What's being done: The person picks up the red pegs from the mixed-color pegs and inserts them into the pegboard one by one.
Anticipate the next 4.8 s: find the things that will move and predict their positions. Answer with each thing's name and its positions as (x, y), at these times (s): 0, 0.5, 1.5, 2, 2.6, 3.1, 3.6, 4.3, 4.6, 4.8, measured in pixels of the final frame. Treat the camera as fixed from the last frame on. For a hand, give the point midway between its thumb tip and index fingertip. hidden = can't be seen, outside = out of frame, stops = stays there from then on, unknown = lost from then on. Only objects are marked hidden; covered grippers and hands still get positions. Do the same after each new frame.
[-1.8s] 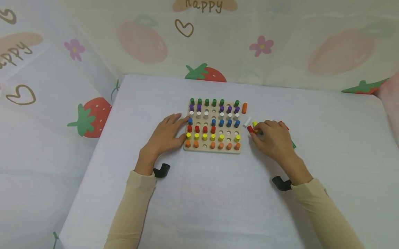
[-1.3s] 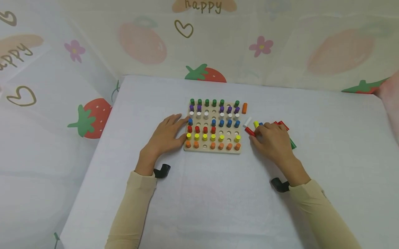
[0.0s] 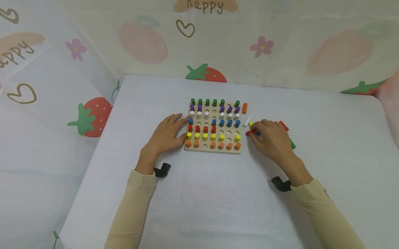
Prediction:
red peg: (251, 132) (248, 131) (228, 131) (223, 130) stops
right hand: (246, 132) (242, 131) (224, 131) (218, 130) (218, 130) (222, 130) (235, 129) (260, 126) (267, 126) (270, 126)

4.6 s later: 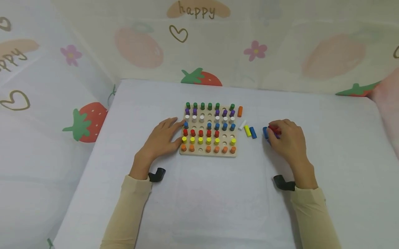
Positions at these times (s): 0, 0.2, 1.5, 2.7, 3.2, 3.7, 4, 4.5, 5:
red peg: (274, 129) (274, 129) (272, 129) (275, 129) (273, 128) (259, 127) (248, 129) (234, 130) (226, 131)
right hand: (263, 128) (265, 128) (269, 132) (270, 129) (265, 128) (251, 128) (241, 129) (227, 132) (219, 134)

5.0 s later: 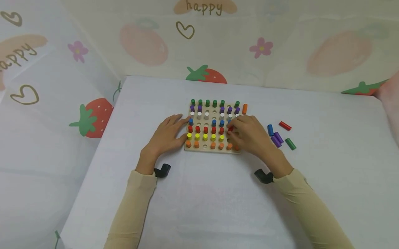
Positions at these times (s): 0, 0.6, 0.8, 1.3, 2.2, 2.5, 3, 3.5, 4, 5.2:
right hand: (224, 132) (224, 132) (225, 131) (232, 130) (256, 127) (264, 127) (275, 126) (280, 127) stops

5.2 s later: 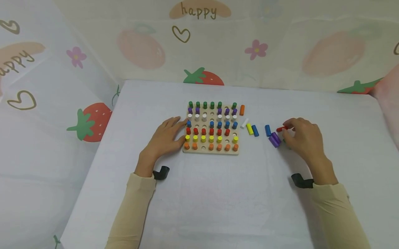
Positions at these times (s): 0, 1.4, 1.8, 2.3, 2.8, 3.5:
red peg: (282, 129) (254, 132) (246, 131) (238, 132) stops
right hand: (276, 128) (248, 132) (241, 131) (233, 132) stops

